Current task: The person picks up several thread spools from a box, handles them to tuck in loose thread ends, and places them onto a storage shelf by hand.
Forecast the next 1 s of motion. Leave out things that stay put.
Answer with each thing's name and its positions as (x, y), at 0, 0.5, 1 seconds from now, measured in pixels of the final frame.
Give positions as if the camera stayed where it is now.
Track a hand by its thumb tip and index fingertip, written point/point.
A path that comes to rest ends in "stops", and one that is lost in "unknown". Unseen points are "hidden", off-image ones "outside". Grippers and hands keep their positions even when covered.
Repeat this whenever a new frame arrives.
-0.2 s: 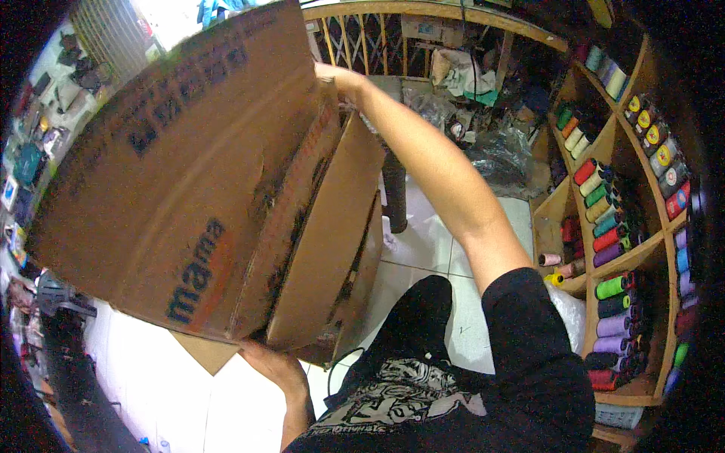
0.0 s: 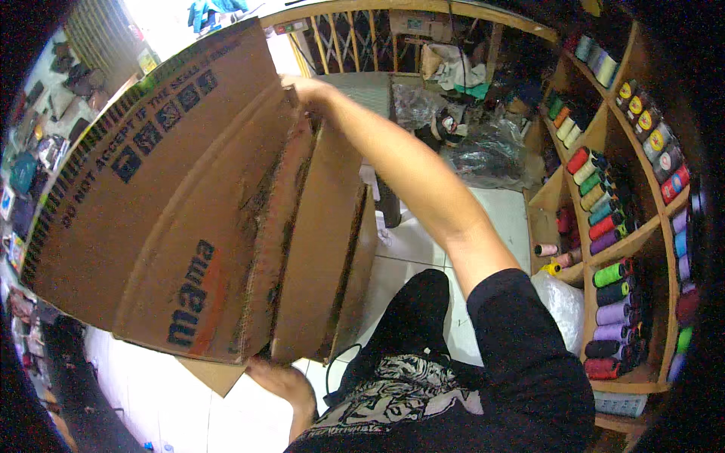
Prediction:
bundle of flattened brown cardboard: (204, 210) (278, 247) (274, 263)
left hand: (257, 353)/(240, 341) (286, 333)/(268, 328) (254, 323)/(216, 302)
right hand: (269, 109)/(259, 96) (331, 171)/(327, 173) (454, 246)/(447, 244)

